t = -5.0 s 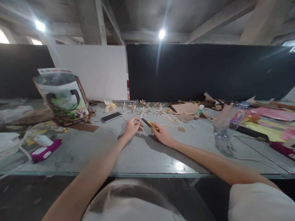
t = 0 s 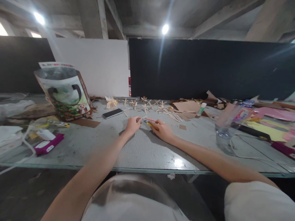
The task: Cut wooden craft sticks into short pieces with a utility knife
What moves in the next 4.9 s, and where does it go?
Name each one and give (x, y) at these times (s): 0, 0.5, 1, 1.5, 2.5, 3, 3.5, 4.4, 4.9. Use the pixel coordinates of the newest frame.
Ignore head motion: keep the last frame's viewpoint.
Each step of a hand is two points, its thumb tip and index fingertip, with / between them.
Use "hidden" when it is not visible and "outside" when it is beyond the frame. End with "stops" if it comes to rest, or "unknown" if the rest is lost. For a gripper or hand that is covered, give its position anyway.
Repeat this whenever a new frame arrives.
wooden craft stick: (142, 118) (142, 119) (142, 119) (142, 119) (142, 120) (142, 120) (142, 120) (140, 115) (137, 115)
left hand: (141, 120)/(143, 121) (141, 120)/(142, 121) (142, 120)/(143, 121) (141, 121)/(143, 122) (142, 121)/(143, 122) (142, 121)/(143, 122) (142, 121)/(143, 122) (141, 115)/(140, 116) (137, 112)/(136, 117)

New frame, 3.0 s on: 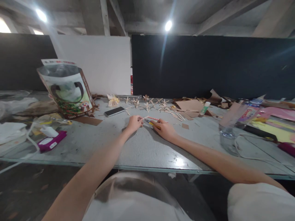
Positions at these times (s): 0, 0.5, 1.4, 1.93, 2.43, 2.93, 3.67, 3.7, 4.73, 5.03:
wooden craft stick: (144, 118) (144, 118) (142, 113) (138, 113) (137, 112) (139, 109) (145, 111) stops
left hand: (143, 120)/(144, 121) (143, 120)/(144, 121) (143, 114)/(142, 115) (138, 111)/(138, 116) (138, 110)/(138, 115) (142, 110)/(141, 112) (148, 114)/(146, 115) stops

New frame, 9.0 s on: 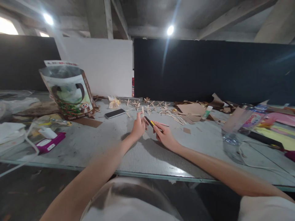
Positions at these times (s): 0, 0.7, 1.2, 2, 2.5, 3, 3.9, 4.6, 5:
yellow and black utility knife: (153, 124) (151, 125) (151, 125) (152, 125) (152, 125) (157, 119) (158, 122) (154, 124) (153, 126)
right hand: (153, 126)/(149, 123) (151, 127)/(148, 124) (152, 127)/(148, 127) (152, 127)/(149, 124) (152, 127)/(149, 124) (157, 119)/(156, 126) (157, 120)/(155, 127) (154, 125)/(151, 123) (154, 127)/(150, 123)

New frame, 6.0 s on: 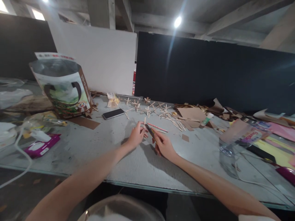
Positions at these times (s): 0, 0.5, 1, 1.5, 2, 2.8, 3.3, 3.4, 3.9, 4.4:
wooden craft stick: (145, 124) (139, 122) (143, 123) stops
left hand: (148, 129)/(146, 126) (143, 125)/(140, 121) (148, 125)/(143, 125) stops

